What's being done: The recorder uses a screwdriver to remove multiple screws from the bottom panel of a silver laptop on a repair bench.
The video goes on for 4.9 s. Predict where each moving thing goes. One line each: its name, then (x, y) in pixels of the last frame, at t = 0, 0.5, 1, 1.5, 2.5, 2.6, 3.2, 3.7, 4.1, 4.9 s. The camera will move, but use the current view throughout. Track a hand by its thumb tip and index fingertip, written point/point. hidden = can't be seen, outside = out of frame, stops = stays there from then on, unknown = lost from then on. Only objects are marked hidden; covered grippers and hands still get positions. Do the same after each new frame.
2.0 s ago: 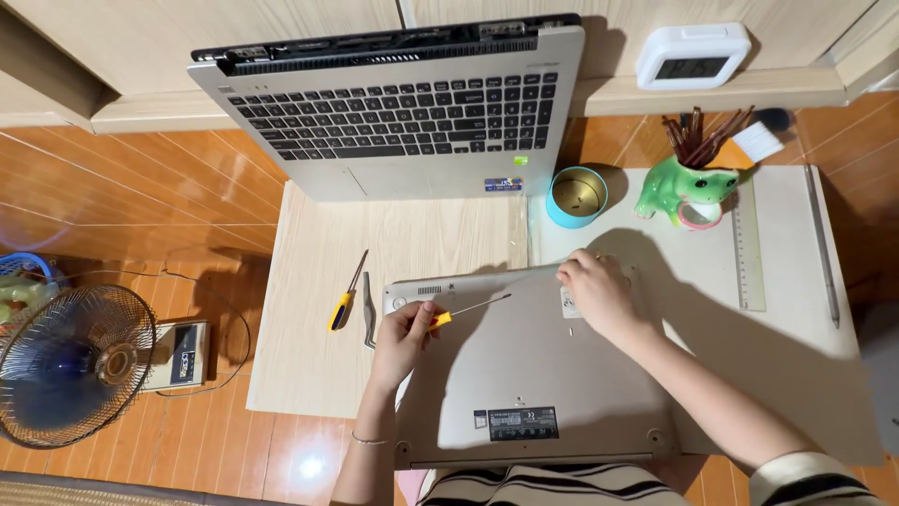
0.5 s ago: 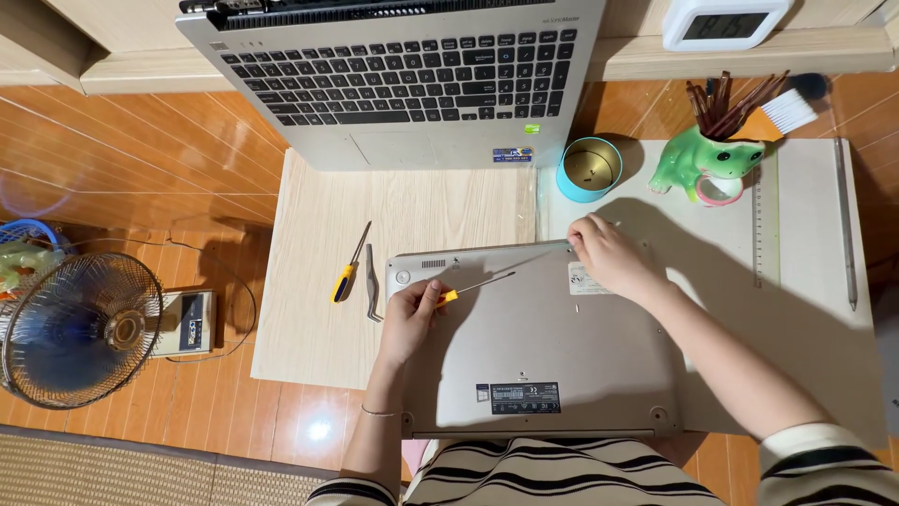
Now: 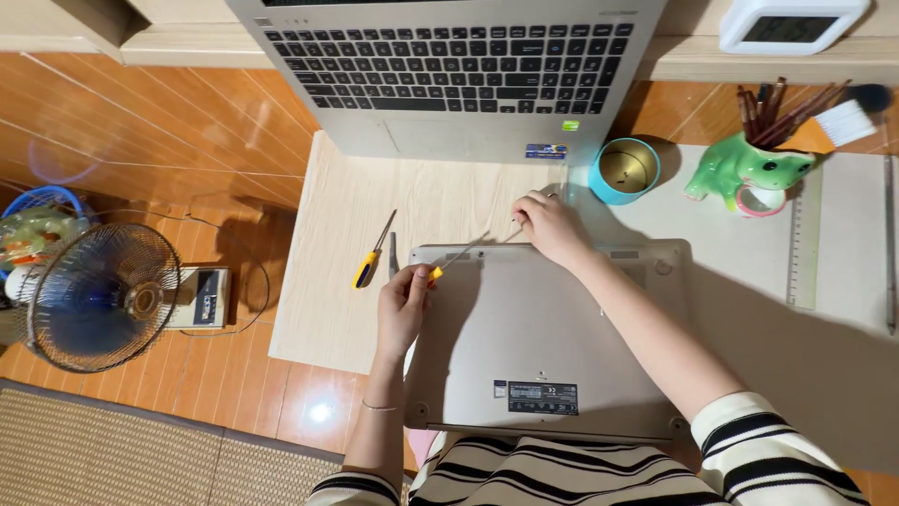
yellow and red screwdriver: (445, 266) (451, 261) (466, 272) (619, 281) (637, 291) (637, 291) (636, 292) (633, 295) (628, 296) (619, 315)
curved metal tweezers: (393, 254) (393, 254) (393, 254) (393, 254) (463, 225) (475, 226) (486, 223) (554, 188) (608, 166) (528, 211)
tiny dark screw: hidden hidden (513, 217) (513, 217) (513, 217) (513, 217) (515, 222) (586, 192) hidden hidden
left hand: (424, 269)/(437, 273) (432, 267)/(439, 265) (463, 280)/(468, 275) (387, 278)/(380, 276) (476, 228)/(469, 222) (488, 229)/(480, 224) (499, 225)/(491, 221) (565, 195)/(553, 193) (615, 175)/(606, 167) (506, 216)/(507, 208)
right hand: (518, 216)/(519, 213) (523, 216)/(523, 211) (531, 258)/(530, 260) (626, 271)/(599, 290) (650, 277)/(627, 295) (649, 277)/(626, 295) (648, 278)/(625, 296) (644, 279)/(624, 295) (639, 282)/(618, 298) (627, 301)/(601, 320)

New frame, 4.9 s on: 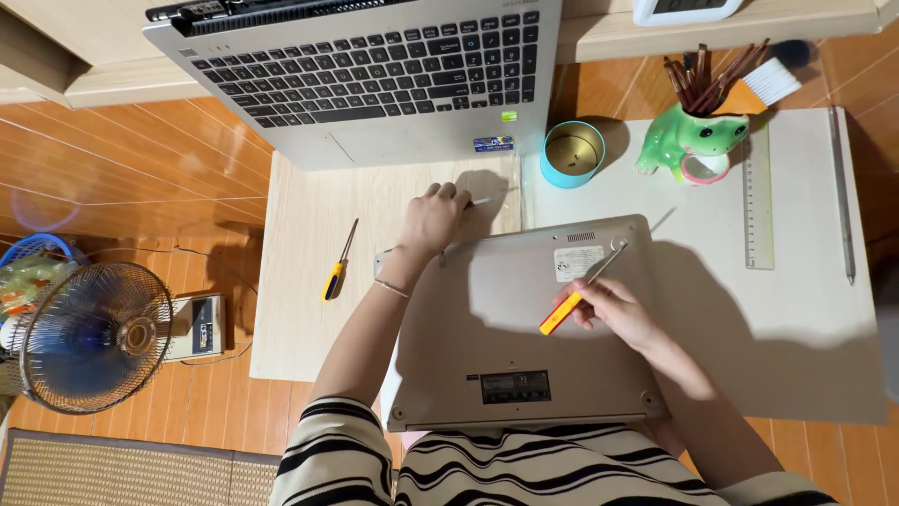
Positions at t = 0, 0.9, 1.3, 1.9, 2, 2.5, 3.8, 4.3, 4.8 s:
yellow and red screwdriver: (577, 295) (380, 281) (353, 279) (567, 224) (598, 216) hidden hidden hidden hidden
silver laptop with labelled bottom panel: (520, 329) (510, 319) (507, 316) (501, 320) stops
left hand: (460, 209)/(460, 202) (388, 296)/(388, 285) (356, 291)/(368, 277) (545, 232)/(553, 211) (569, 219)/(582, 207) (609, 206)/(606, 206) (676, 212)/(680, 200) (665, 209)/(671, 204) (660, 203)/(663, 202)
right hand: (583, 281)/(561, 302) (668, 225)/(651, 220) (657, 225)/(639, 220) (641, 241)/(642, 204) (636, 241)/(649, 196) (633, 243)/(636, 203) (635, 245)/(638, 215) (633, 239)/(630, 222) (634, 244)/(632, 244)

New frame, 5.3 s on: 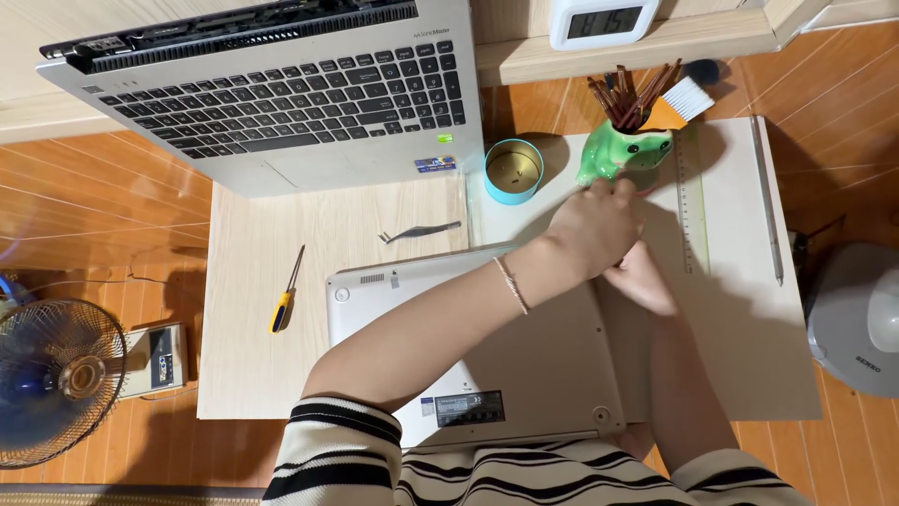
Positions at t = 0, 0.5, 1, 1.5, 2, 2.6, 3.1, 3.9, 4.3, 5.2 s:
yellow and red screwdriver: hidden hidden hidden hidden hidden hidden hidden hidden (505, 251) (391, 317)
left hand: (613, 233)/(623, 223) (628, 222)/(621, 223) (629, 230)/(634, 227) (641, 226)/(639, 215) (629, 221)/(623, 209) (611, 228)/(615, 224) (605, 231)/(618, 220) (571, 232)/(569, 233) (493, 247)/(483, 247) (370, 318)/(378, 316)
right hand: (593, 258)/(592, 247) (594, 259)/(594, 241) (619, 231)/(625, 221) (596, 247)/(604, 215) (595, 257)/(600, 235) (593, 263)/(595, 245) (595, 266)/(597, 248) (590, 266)/(589, 242) (593, 255)/(591, 237) (599, 245)/(600, 237)

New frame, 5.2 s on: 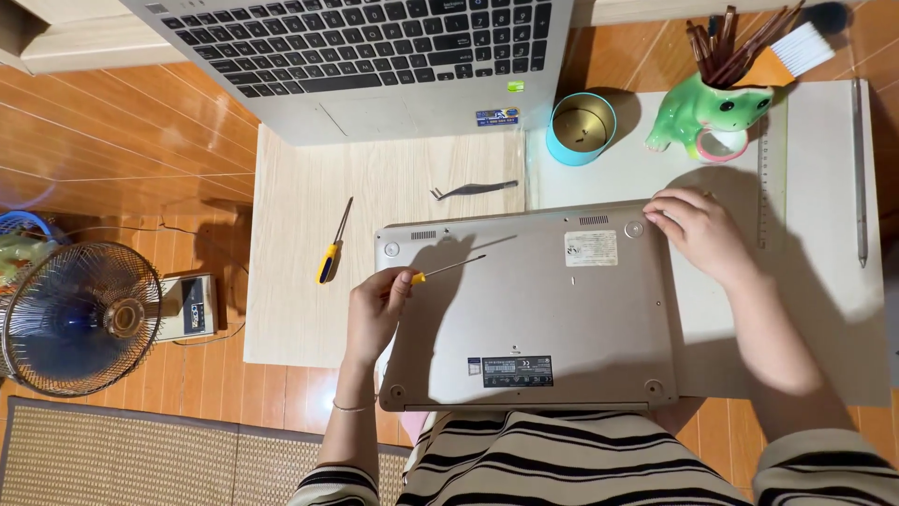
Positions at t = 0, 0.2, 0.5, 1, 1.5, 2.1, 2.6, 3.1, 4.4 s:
yellow and red screwdriver: (430, 274) (435, 274) (436, 275) (433, 276) (446, 272) (659, 271) (676, 275) (671, 275) (670, 269)
curved metal tweezers: (475, 188) (475, 188) (475, 188) (475, 188) (475, 188) (475, 188) (466, 165) (478, 272) (542, 224)
left hand: (410, 273)/(416, 272) (414, 274)/(420, 274) (416, 274)/(420, 274) (411, 279)/(416, 277) (436, 286)/(442, 278) (456, 211)/(460, 197) (459, 188)/(471, 171) (477, 277)/(478, 266) (542, 233)/(540, 229)
right hand: (652, 214)/(654, 206) (653, 221)/(648, 211) (652, 228)/(647, 215) (539, 270)/(539, 263) (541, 277)/(527, 258) (669, 254)/(633, 273) (683, 254)/(657, 280) (680, 258)/(654, 282) (677, 253)/(650, 274)

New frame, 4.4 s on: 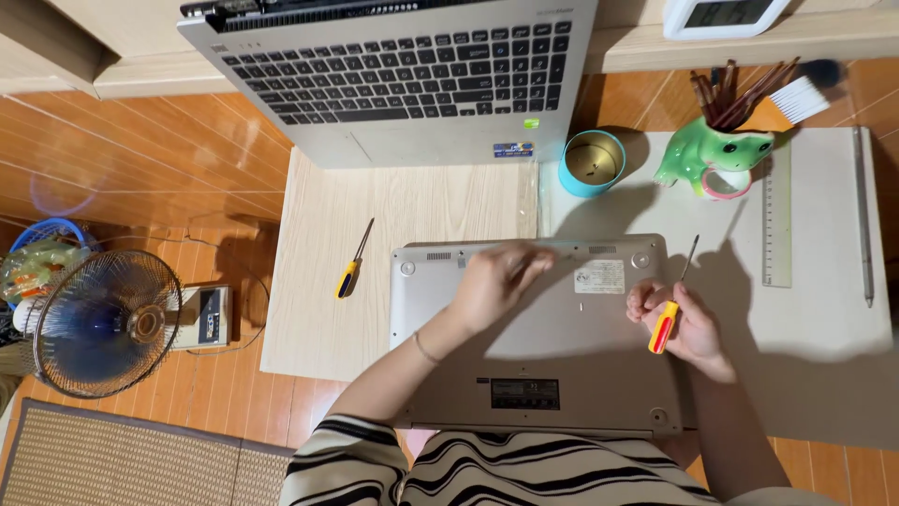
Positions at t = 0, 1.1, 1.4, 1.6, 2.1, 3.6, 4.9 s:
yellow and red screwdriver: (673, 304) (680, 302) (681, 302) (661, 306) (470, 327) (347, 319) (380, 310)
curved metal tweezers: (548, 254) (534, 182) (503, 201) (493, 209) stops
silver laptop with labelled bottom panel: (534, 336) (534, 336) (534, 336) (534, 336) (534, 336) (551, 310) (566, 320)
left hand: (548, 264)/(546, 259) (519, 192)/(531, 174) (489, 212)/(487, 204) (498, 237)/(504, 218) (476, 334)/(472, 323) (353, 323)/(347, 309) (362, 323)/(370, 314)
right hand: (680, 288)/(653, 308) (689, 288)/(658, 309) (689, 285)/(659, 307) (670, 289)/(631, 304) (562, 324)/(549, 293) (470, 381)/(460, 338) (449, 385)/(424, 372)

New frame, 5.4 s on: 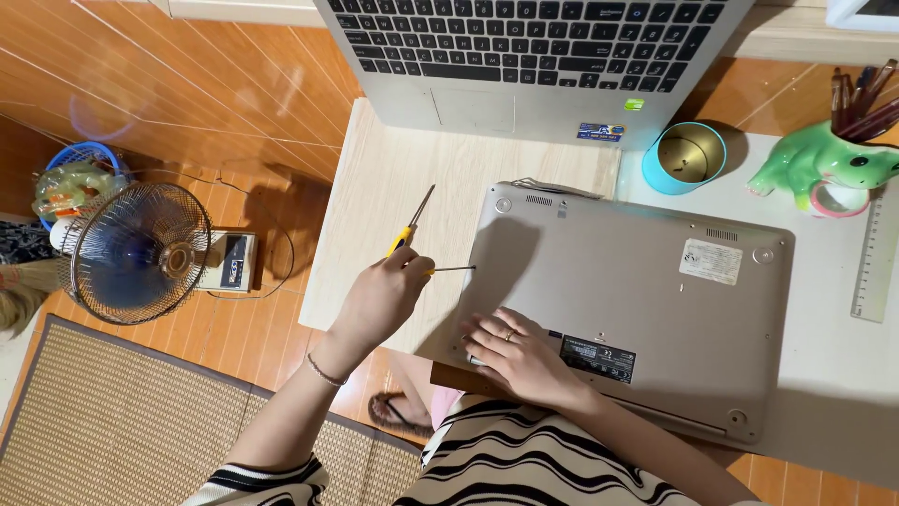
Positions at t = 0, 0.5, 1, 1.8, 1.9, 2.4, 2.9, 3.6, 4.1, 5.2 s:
yellow and red screwdriver: (433, 271) (442, 270) (451, 269) (455, 267) (462, 257) (453, 262) (457, 262) (467, 264) stops
left hand: (425, 277)/(425, 268) (419, 279)/(432, 270) (428, 277)/(435, 275) (457, 271)/(441, 264) (449, 260)/(448, 255) (450, 261)/(435, 262) (444, 255)/(459, 246) (472, 258)/(472, 248) (459, 257)/(447, 252) (464, 257)/(446, 260)

